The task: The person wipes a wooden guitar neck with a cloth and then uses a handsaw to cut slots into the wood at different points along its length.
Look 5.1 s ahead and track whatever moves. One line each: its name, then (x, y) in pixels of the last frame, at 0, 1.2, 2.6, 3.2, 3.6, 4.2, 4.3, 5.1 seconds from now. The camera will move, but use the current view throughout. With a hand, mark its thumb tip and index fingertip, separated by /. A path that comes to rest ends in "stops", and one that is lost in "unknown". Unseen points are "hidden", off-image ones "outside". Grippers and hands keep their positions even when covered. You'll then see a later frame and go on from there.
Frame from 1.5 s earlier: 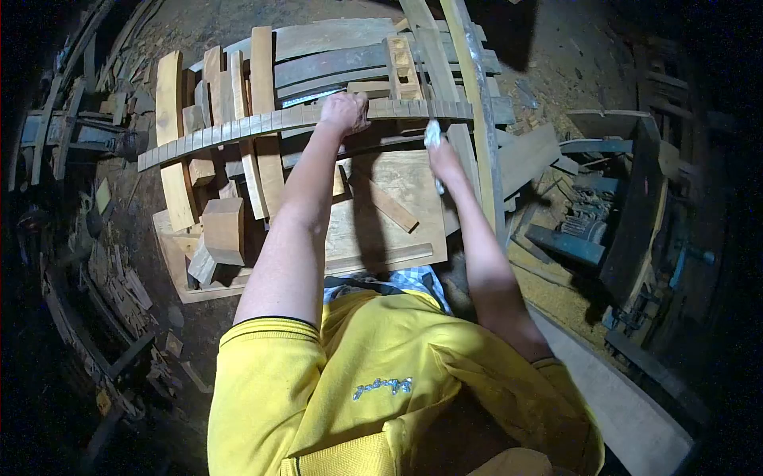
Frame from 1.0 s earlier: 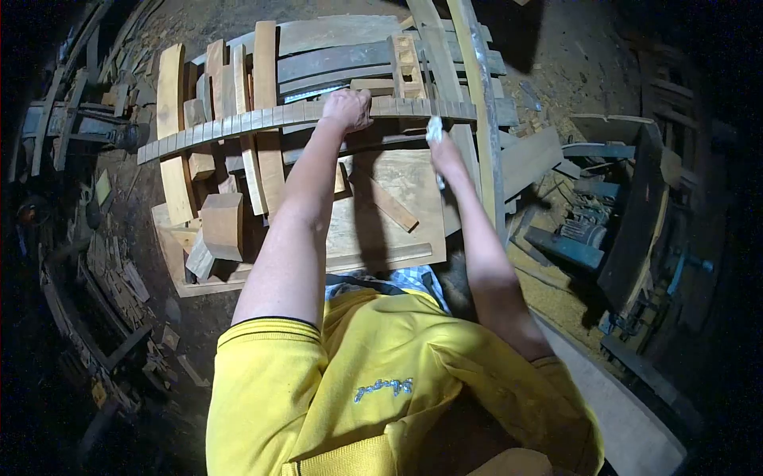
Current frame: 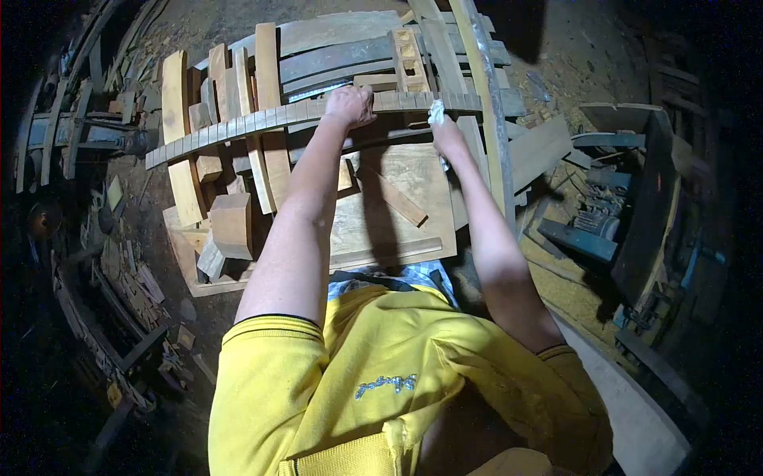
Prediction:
handsaw with cloth-wrapped handle: (435, 104) (442, 140) (442, 138) (435, 103) (440, 117) (435, 99) stops
right hand: (435, 122)/(439, 124) (440, 161)/(443, 161) (441, 166)/(444, 162) (435, 119)/(436, 121) (439, 139)/(441, 140) (434, 115)/(438, 119) (436, 126)/(440, 129) (436, 123)/(439, 124)

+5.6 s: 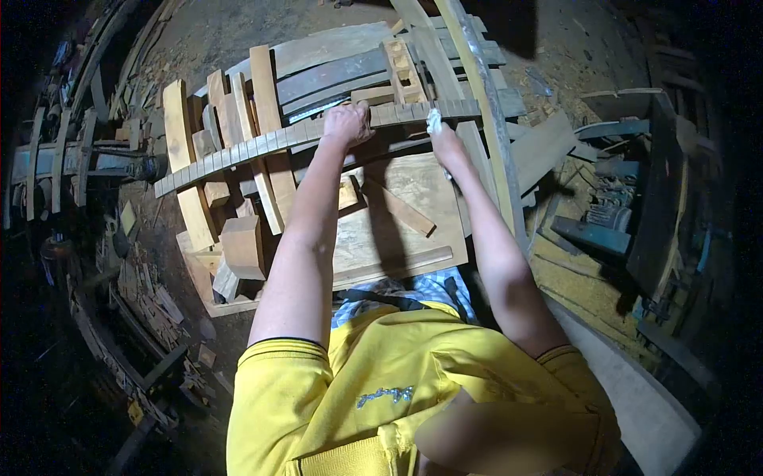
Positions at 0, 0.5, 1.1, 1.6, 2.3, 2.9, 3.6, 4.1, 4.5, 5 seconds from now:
handsaw with cloth-wrapped handle: (432, 112) (432, 109) (433, 111) (433, 115) (435, 124) (435, 117) (437, 128) stops
right hand: (435, 131)/(440, 133) (434, 129)/(439, 129) (436, 132)/(441, 133) (436, 136)/(441, 136) (439, 147)/(444, 147) (438, 140)/(443, 139) (440, 153)/(445, 152) stops

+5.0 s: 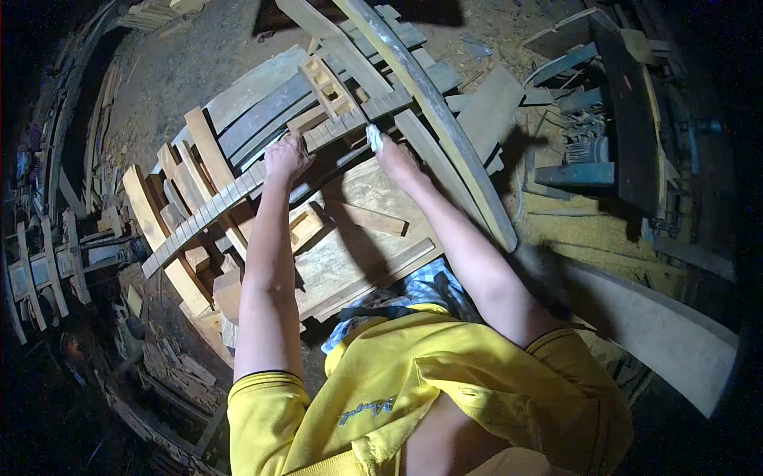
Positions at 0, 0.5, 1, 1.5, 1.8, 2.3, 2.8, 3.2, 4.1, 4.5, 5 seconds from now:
handsaw with cloth-wrapped handle: (370, 126) (371, 129) (373, 133) (375, 137) (377, 136) (380, 146) (371, 147) (363, 135) (354, 121) stops
right hand: (379, 150)/(384, 146) (382, 154)/(386, 149) (385, 156)/(389, 153) (384, 164)/(390, 158) (387, 159)/(391, 157) (388, 173)/(394, 167) (381, 174)/(387, 169) (373, 159)/(378, 151) (364, 139)/(370, 136) stops

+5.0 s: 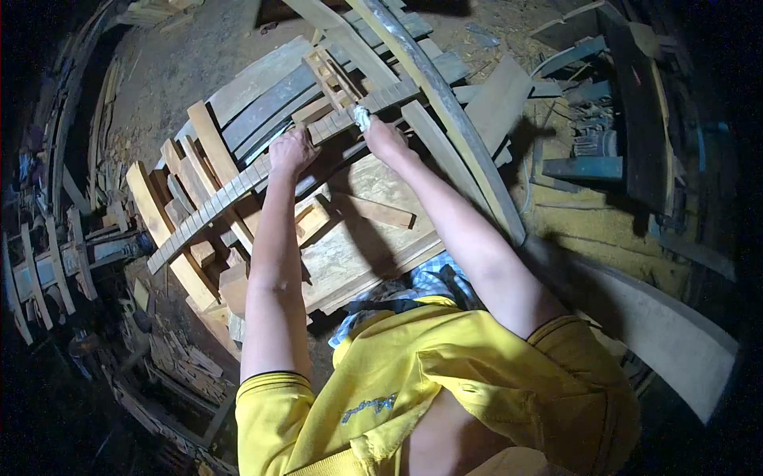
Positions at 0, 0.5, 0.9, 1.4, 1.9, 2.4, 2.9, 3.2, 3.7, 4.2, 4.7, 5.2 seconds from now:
handsaw with cloth-wrapped handle: (356, 108) (359, 112) (359, 109) (357, 109) (357, 111) (363, 115) (369, 126) (357, 110) (370, 125) (395, 154) (404, 166) (411, 166)
long slotted wooden strip (guitar neck): (267, 164) (269, 161) (270, 161) (271, 161) (270, 162) (271, 162) (269, 162) (269, 161) (272, 172) (283, 199) (280, 201) (284, 215)
left hand: (319, 148)/(302, 135) (319, 148)/(301, 136) (319, 148)/(302, 135) (318, 148)/(303, 131) (315, 148)/(302, 130) (318, 149)/(303, 130) (316, 148)/(301, 131) (318, 148)/(302, 134) (325, 152)/(304, 141) (342, 174)/(322, 161) (341, 174)/(322, 161) (344, 178)/(329, 168)
right hand: (369, 128)/(374, 126) (372, 132)/(376, 130) (377, 129)/(375, 130) (378, 125)/(376, 129) (380, 126)/(378, 130) (385, 134)/(383, 134) (385, 147)/(385, 146) (374, 127)/(375, 131) (387, 145)/(389, 145) (407, 179)/(410, 173) (417, 191)/(420, 185) (421, 191)/(424, 186)

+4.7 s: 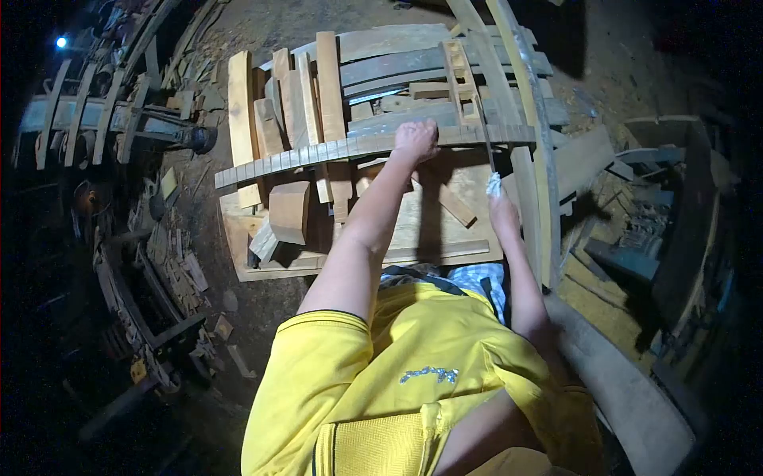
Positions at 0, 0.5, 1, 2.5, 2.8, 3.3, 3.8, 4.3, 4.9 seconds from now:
handsaw with cloth-wrapped handle: (492, 169) (498, 172) (496, 172) (494, 156) (496, 160) (497, 167) (498, 172) (499, 171) (492, 153)
long slotted wooden strip (guitar neck): (374, 144) (369, 159) (375, 159) (392, 155) (392, 155) (388, 156) stops
right hand: (494, 194)/(497, 191) (497, 196)/(499, 194) (499, 200)/(502, 195) (498, 182)/(502, 180) (496, 185)/(501, 182) (498, 192)/(501, 188) (499, 196)/(502, 193) (500, 195)/(503, 192) (498, 179)/(501, 176)

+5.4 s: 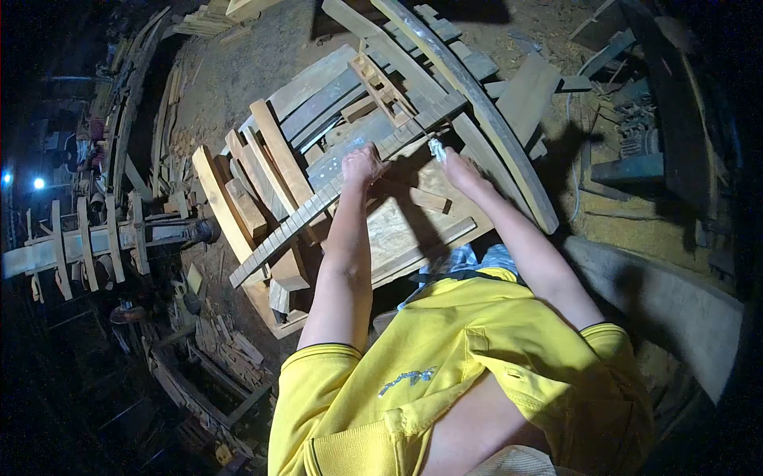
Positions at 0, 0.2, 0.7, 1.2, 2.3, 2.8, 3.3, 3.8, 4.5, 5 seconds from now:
handsaw with cloth-wrapped handle: (430, 139) (436, 147) (437, 147) (443, 152) (444, 155) (427, 135) (425, 134) (440, 150) stops
right hand: (445, 162)/(449, 158) (450, 167)/(453, 161) (451, 167)/(453, 163) (457, 174)/(460, 171) (457, 178)/(459, 167) (441, 153)/(445, 150) (439, 151)/(444, 148) (455, 174)/(459, 170) (457, 171)/(458, 162) (458, 173)/(459, 169)

